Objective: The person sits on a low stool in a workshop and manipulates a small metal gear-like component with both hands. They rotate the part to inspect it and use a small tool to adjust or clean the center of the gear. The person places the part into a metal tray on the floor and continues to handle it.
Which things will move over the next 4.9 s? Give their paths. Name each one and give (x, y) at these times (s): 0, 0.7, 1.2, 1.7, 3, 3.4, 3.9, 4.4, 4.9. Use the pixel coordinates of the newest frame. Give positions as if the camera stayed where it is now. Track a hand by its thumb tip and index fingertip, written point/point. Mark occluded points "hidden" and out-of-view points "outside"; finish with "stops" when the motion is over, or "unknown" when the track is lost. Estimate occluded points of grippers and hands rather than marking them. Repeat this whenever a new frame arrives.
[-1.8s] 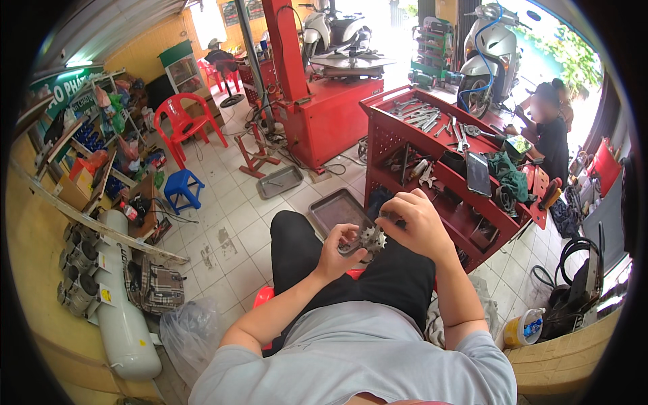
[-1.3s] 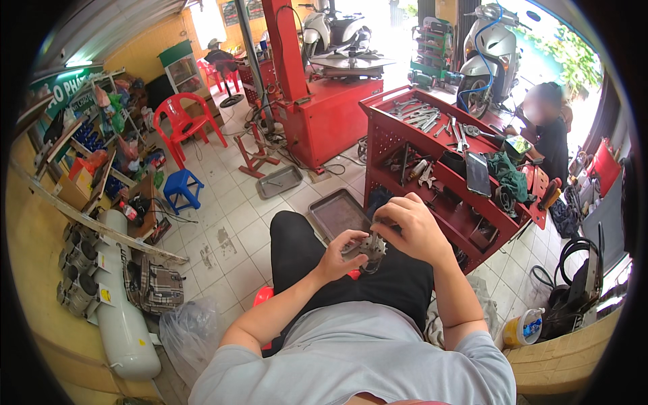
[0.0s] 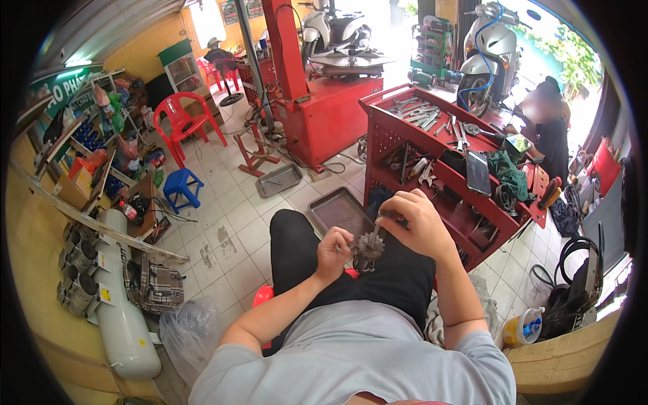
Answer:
toothed metal gear assembly: (369, 249) (369, 249) (370, 250) (364, 253) (357, 255) stops
small metal socket tool: (377, 229) (376, 234) (376, 232) (370, 240) (365, 234) stops
left hand: (356, 253)/(354, 236) (368, 257)/(363, 237) (367, 262)/(358, 230) (374, 272)/(371, 234) (373, 268)/(367, 256) stops
right hand: (380, 224)/(384, 214) (378, 227)/(382, 218) (378, 231)/(381, 221) (374, 237)/(374, 225) (364, 241)/(362, 225) (365, 243)/(365, 228) (365, 240)/(366, 225) stops

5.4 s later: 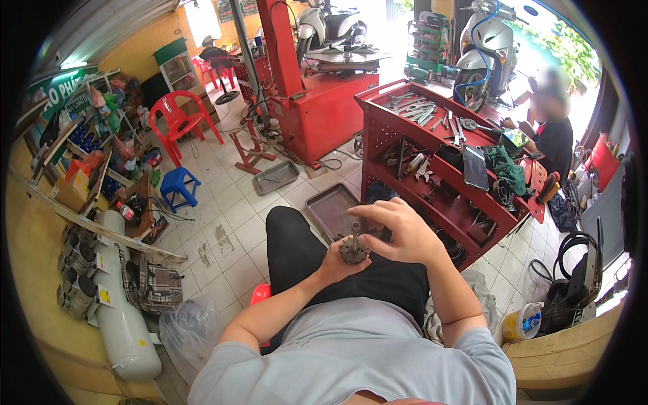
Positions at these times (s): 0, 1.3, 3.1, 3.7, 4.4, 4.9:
small metal socket tool: (355, 232) (360, 233) (374, 231) (359, 240) stops
right hand: (362, 240)/(363, 224) (361, 242)/(365, 226) (561, 259)/(569, 200) (368, 245)/(355, 234) (366, 246)/(359, 232) (367, 244)/(359, 227)

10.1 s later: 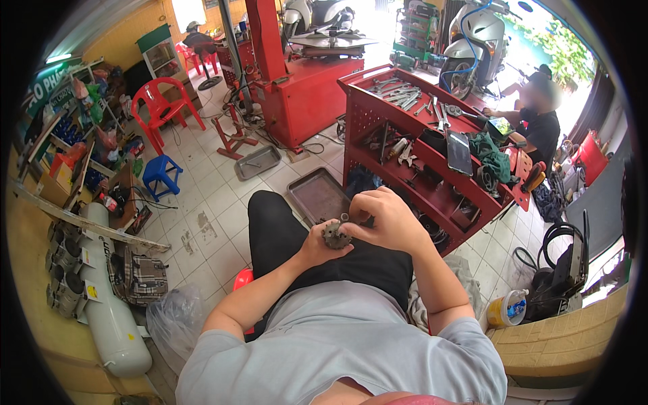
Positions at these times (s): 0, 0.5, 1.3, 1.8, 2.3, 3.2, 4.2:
small metal socket tool: (342, 221) (343, 221) (344, 227) (339, 222) (341, 222) (343, 221) (359, 225)

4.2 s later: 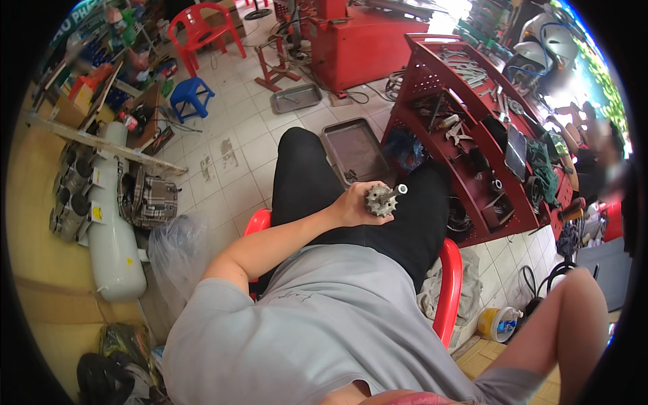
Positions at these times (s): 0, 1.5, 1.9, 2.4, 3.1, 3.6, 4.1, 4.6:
toothed metal gear assembly: (380, 200) (366, 204) (370, 207) (370, 197) stops
small metal socket tool: (397, 191) (373, 195) (377, 201) (381, 188) (385, 183) stops

